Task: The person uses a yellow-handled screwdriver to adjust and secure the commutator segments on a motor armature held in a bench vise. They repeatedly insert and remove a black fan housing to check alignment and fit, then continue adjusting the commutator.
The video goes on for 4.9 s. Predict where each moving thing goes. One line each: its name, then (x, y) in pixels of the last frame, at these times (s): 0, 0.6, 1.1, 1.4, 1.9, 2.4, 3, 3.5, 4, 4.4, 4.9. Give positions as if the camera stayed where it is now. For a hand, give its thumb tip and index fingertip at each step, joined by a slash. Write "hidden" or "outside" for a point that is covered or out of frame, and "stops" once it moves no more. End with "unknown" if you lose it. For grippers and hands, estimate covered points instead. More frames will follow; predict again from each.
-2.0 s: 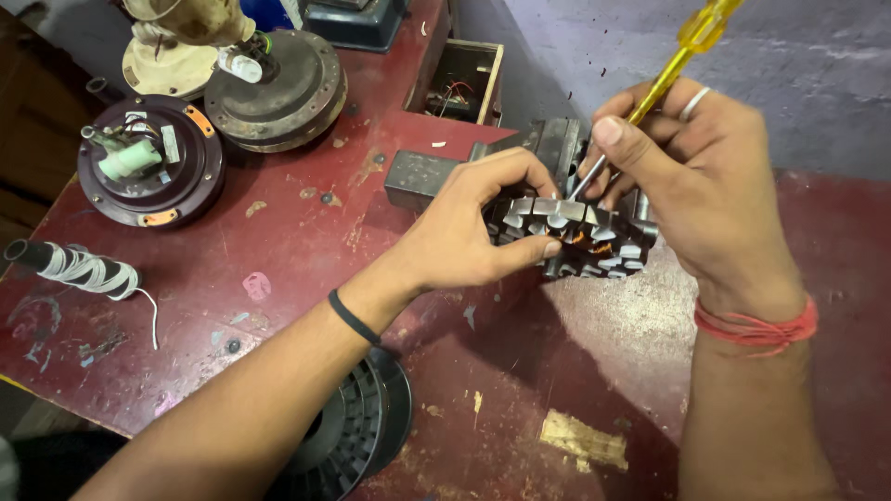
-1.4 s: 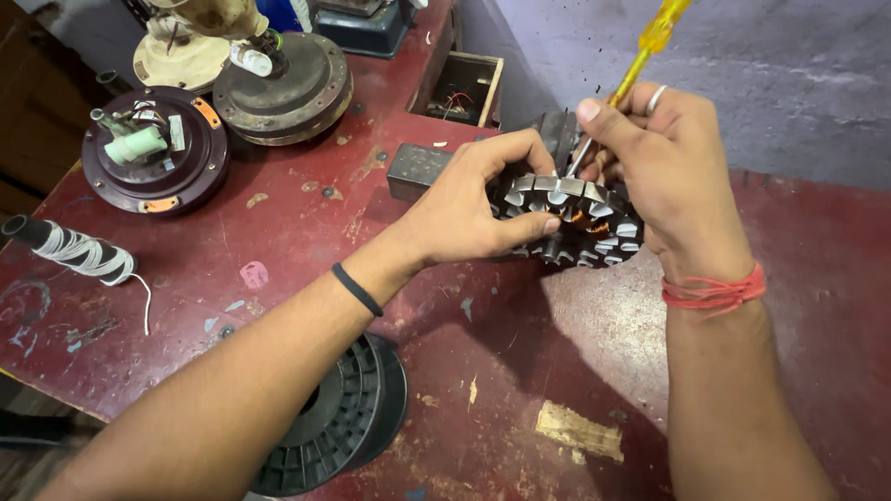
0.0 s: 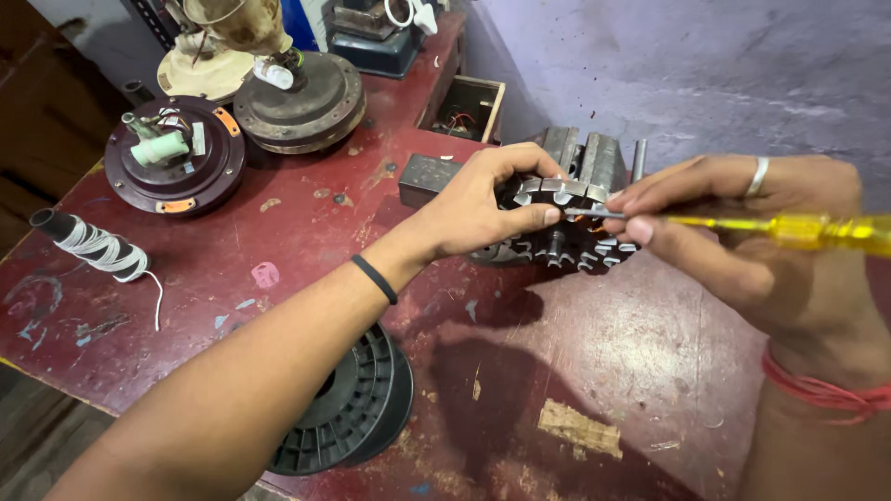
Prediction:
yellow-handled screwdriver: (745, 225) (736, 205) (731, 206) (749, 217) (771, 210) (745, 202) (677, 286) (673, 288) (666, 290) stops
left hand: (557, 219)/(560, 190) (556, 224)/(564, 194) (556, 223)/(560, 197) (555, 223)/(560, 196) (535, 208)/(566, 180) (526, 192)/(567, 154) (512, 165)/(542, 146) (508, 155)/(533, 135) (568, 214)/(579, 171) (567, 216)/(561, 165) (508, 188)/(533, 162)
right hand: (643, 218)/(634, 208) (633, 206)/(652, 191) (631, 204)/(649, 198) (624, 211)/(645, 199) (643, 197)/(654, 190) (722, 164)/(745, 166) (675, 233)/(698, 232) (564, 252)/(539, 236) (602, 226)/(607, 207) (600, 165)/(606, 153) (591, 187)/(570, 173)

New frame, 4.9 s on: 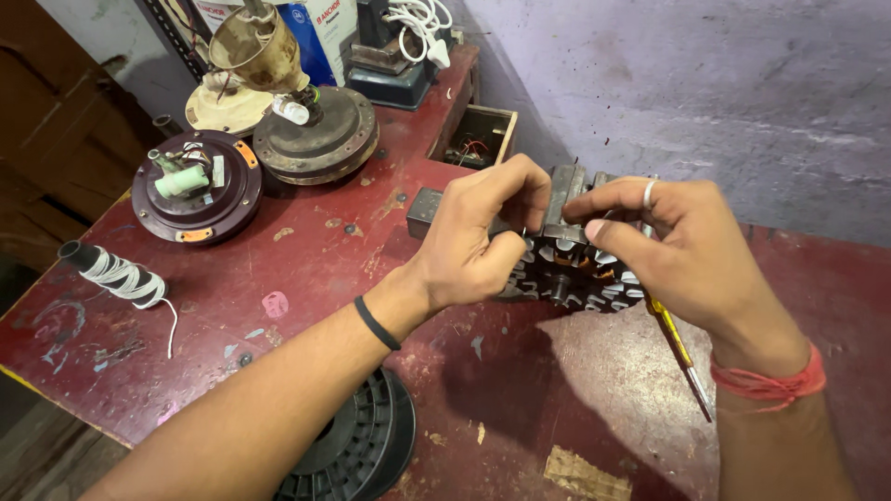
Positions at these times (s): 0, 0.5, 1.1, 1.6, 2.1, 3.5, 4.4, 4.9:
left hand: (508, 232)/(532, 207) (512, 229)/(554, 213) (511, 233)/(544, 220) (515, 238)/(543, 227) (557, 263)/(561, 229) (561, 272)/(578, 236) (563, 261)/(580, 231) (570, 272)/(574, 219)
right hand: (594, 228)/(573, 213) (564, 268)/(568, 226) (567, 320)/(540, 274) (474, 412)/(504, 417) (460, 482)/(463, 457) (659, 320)/(669, 298) (513, 429)/(556, 443) (513, 446)/(551, 448)

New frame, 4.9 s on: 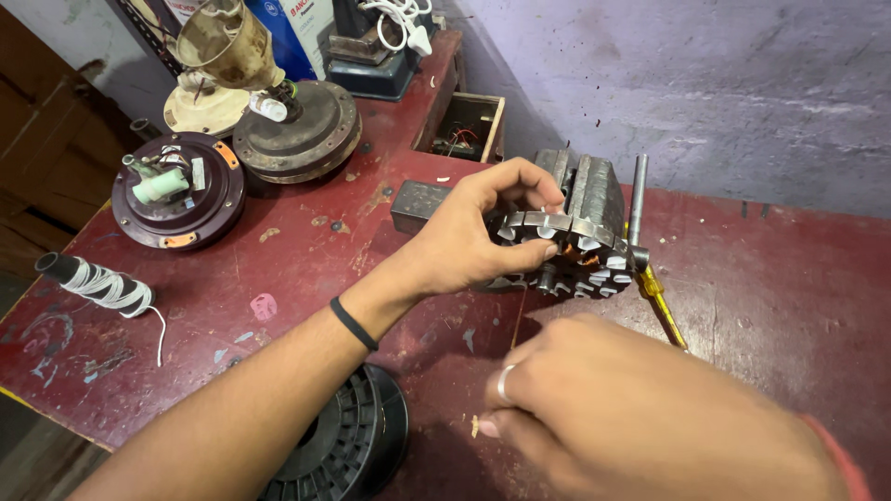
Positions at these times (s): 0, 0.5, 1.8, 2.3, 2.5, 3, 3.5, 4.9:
left hand: (552, 257)/(555, 204) (552, 257)/(552, 214) (534, 251)/(509, 242) (536, 219)/(510, 227) (524, 226)/(492, 238) (523, 234)/(493, 239) (523, 249)/(493, 251) (547, 250)/(561, 191)
right hand: (495, 435)/(535, 434) (598, 255)/(593, 232) (564, 189)/(566, 174) (565, 188)/(565, 174) (560, 195)/(562, 180) (566, 236)/(554, 179) (555, 256)/(543, 192) (678, 227)/(692, 230)

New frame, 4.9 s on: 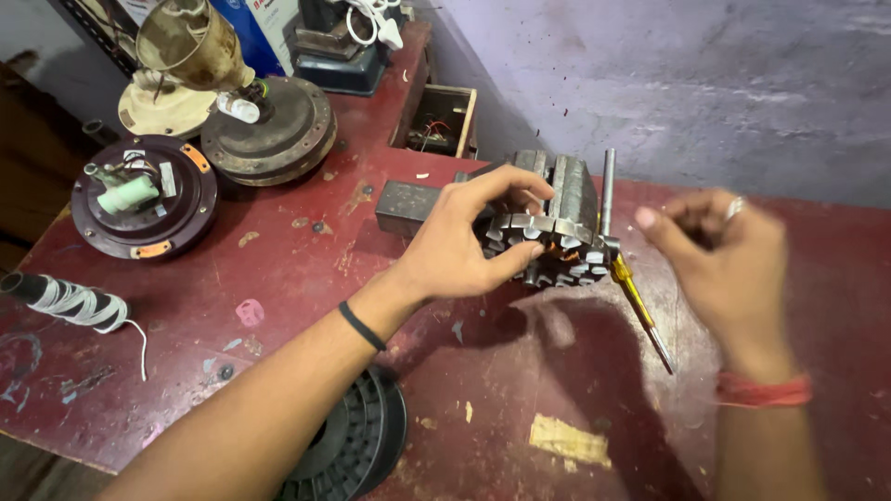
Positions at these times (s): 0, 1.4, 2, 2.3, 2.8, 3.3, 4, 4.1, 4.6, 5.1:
black spool of copper wire: (334, 441) (334, 441) (334, 441) (334, 441) (335, 414) (331, 414) (367, 500) (356, 490) (342, 348) (257, 357)
left hand: (532, 251)/(543, 195) (521, 264)/(542, 217) (501, 225)/(547, 195) (495, 311)/(545, 296) (363, 495)/(341, 414) outside/(363, 396) outside/(314, 401) (266, 498)/(290, 383) (312, 386)/(261, 308) (164, 380)/(173, 331)
right hand: (647, 219)/(660, 221) (647, 303)/(655, 313) (653, 310)/(657, 316) (658, 306)/(661, 311) (541, 302)/(539, 290) (520, 249)/(512, 272) (501, 388)/(495, 407) (522, 387)/(512, 402) (638, 406)/(617, 436) (654, 376)/(632, 406)

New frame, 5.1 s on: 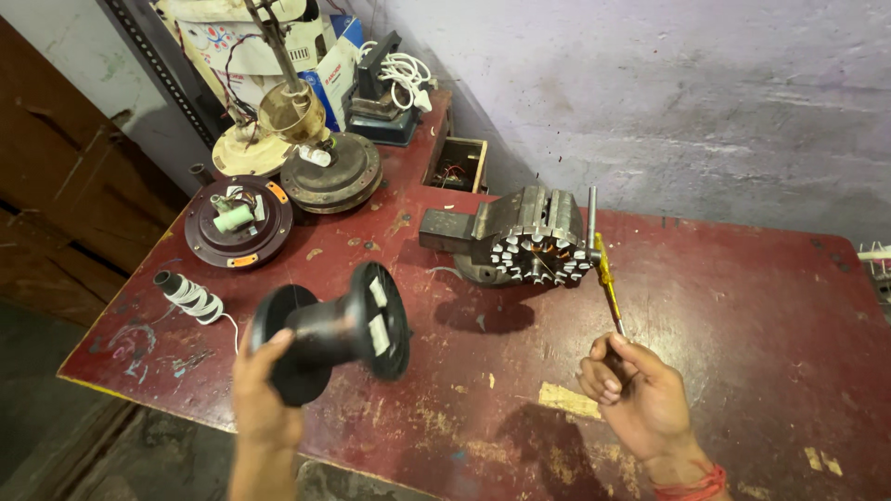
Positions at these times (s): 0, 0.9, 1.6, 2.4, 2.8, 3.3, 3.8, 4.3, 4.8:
black spool of copper wire: (331, 334) (275, 385) (384, 297) (376, 350) (334, 391) (349, 400) stops
left hand: (283, 337)/(279, 310) (266, 380)/(243, 330) (311, 307)/(333, 268) (361, 350)/(335, 301) (363, 373)/(293, 340) (434, 372)/(388, 339) (529, 248)/(537, 212) (531, 257)/(534, 219) (520, 256)/(539, 222)
right hand: (619, 336)/(604, 356) (646, 381)/(625, 395) (483, 391)/(524, 293) (621, 342)/(613, 364) outside (543, 282)/(554, 272) (540, 299)/(540, 295) (579, 235)/(576, 235) (555, 194)/(560, 194)

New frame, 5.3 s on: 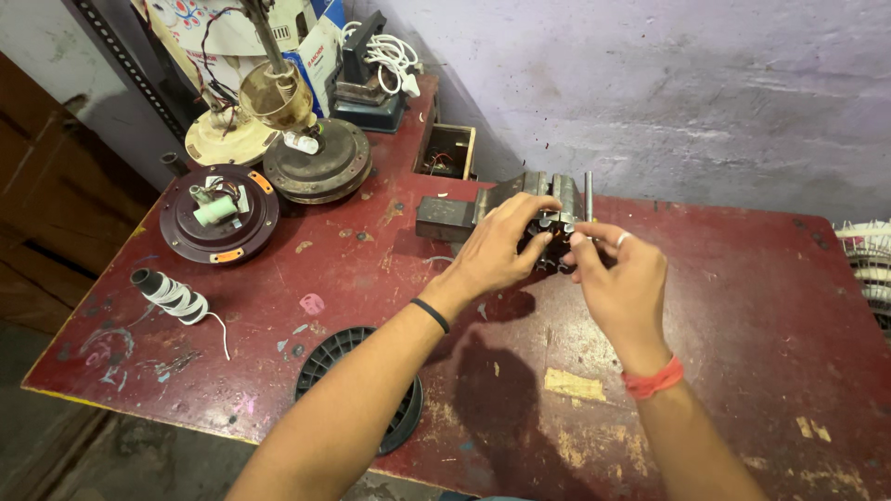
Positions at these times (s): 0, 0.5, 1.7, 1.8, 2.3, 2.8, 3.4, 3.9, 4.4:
left hand: (547, 237)/(555, 205) (517, 238)/(543, 195) (511, 235)/(539, 207) (513, 236)/(538, 209) (527, 236)/(537, 210) (529, 243)/(538, 213) (547, 240)/(550, 197) (543, 242)/(550, 196) (545, 241)/(542, 198)
right hand: (578, 235)/(576, 227) (542, 228)/(548, 232) (532, 234)/(535, 243) (532, 234)/(535, 243) (534, 241)/(539, 250) (538, 289)/(539, 295) (559, 367)/(562, 358) (624, 356)/(620, 325) (613, 345)/(611, 329)

